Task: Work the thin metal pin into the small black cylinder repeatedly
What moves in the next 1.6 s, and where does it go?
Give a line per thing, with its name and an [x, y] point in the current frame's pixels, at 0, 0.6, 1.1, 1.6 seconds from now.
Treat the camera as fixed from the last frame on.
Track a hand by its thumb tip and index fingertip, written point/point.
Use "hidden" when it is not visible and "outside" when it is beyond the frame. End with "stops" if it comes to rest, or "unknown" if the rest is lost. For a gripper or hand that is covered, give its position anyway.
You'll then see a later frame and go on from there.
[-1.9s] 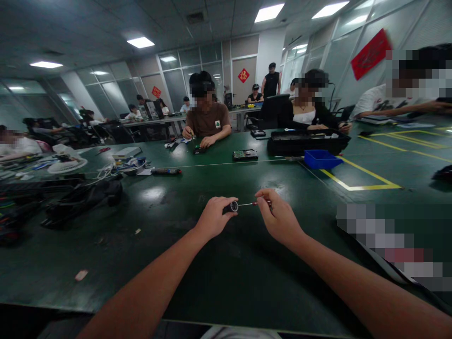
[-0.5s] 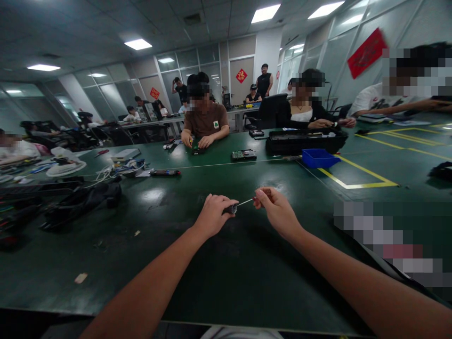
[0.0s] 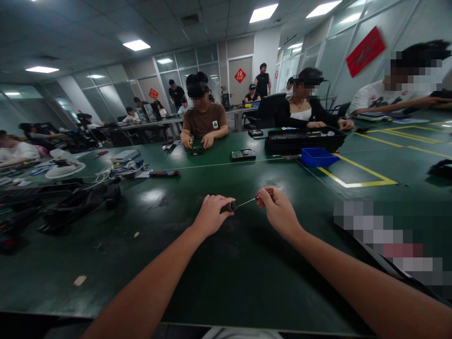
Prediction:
small black cylinder: [229, 207] [217, 195] [227, 211] [227, 211]
left hand: [231, 212]/[235, 201] [224, 199]/[223, 189] [235, 210]/[237, 210] [233, 212]/[233, 213]

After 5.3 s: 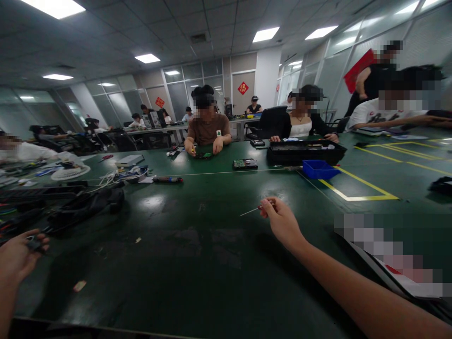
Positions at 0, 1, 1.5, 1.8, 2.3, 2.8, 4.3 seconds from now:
small black cylinder: hidden [223, 211] [228, 216] [227, 215] [228, 216] [230, 217] [218, 205]
small round cap: hidden [223, 212] [231, 215] [231, 215] [232, 215] [233, 217] [236, 214]
right hand: [263, 199]/[260, 205] [260, 202]/[258, 211] [257, 206]/[253, 206] [257, 206]/[253, 206] [256, 208]/[252, 210] [257, 208]/[252, 208] [268, 198]/[264, 203]

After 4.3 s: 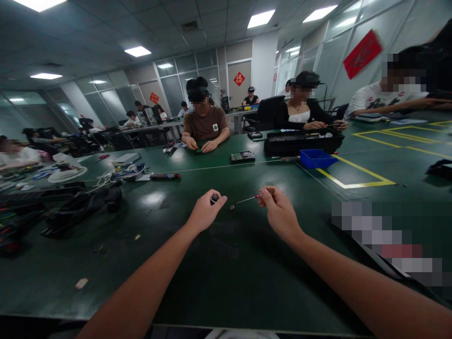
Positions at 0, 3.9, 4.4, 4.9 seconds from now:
thin red-handled screwdriver: [254, 198] [252, 198] [250, 200] [249, 207]
small black cylinder: hidden hidden [45, 240] [166, 204]
right hand: [263, 189]/[259, 195] [260, 190]/[257, 195] [257, 191]/[254, 197] [253, 195]/[251, 202]

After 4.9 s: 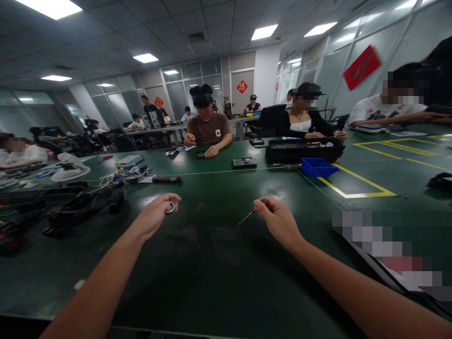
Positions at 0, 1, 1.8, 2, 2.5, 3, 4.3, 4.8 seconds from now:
small black cylinder: [169, 207] [229, 215] stops
small round cap: [170, 207] [232, 214] stops
left hand: [173, 209]/[180, 200] [233, 221]/[237, 210] [235, 221]/[237, 210] [235, 222]/[237, 210] [233, 217]/[235, 205] stops

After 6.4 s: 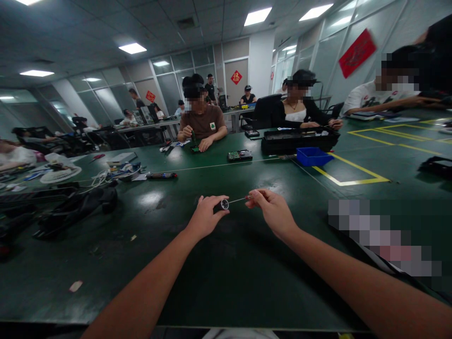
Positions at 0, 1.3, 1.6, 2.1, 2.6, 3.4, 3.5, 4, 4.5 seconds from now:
thin red-handled screwdriver: [245, 199] [244, 197] [249, 199] [245, 199] [245, 200] [250, 196] [250, 196] [255, 194] [255, 193]
small black cylinder: [222, 205] [222, 205] [223, 208] [224, 210] [226, 210] [211, 197] [212, 198] [231, 207] [210, 196]
small round cap: [225, 204] [226, 205] [226, 208] [227, 210] [229, 210] [233, 208] [233, 208] hidden hidden
left hand: [227, 210]/[229, 199] [228, 211]/[230, 199] [226, 213]/[230, 202] [228, 215]/[231, 203] [230, 216]/[232, 205] [221, 197]/[220, 198] [223, 198]/[221, 200] [237, 211]/[235, 208] [218, 195]/[220, 199]
right hand: [253, 191]/[247, 195] [253, 189]/[251, 194] [257, 187]/[255, 193] [250, 191]/[248, 195] [250, 194]/[247, 197] [257, 188]/[254, 192] [258, 188]/[254, 192] [264, 185]/[260, 188] [264, 186]/[259, 189]

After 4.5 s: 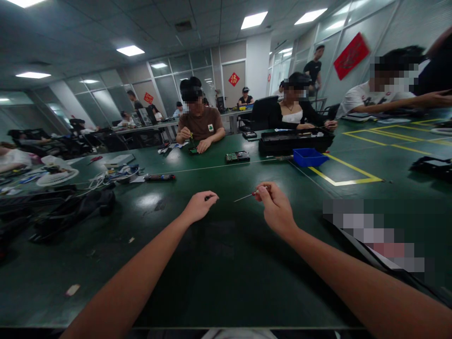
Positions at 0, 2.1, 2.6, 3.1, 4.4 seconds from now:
thin red-handled screwdriver: [252, 194] hidden hidden hidden [244, 201]
right hand: [261, 187]/[256, 190] [346, 200]/[356, 192] [349, 194]/[359, 190] [289, 184]/[292, 197] [249, 195]/[246, 198]

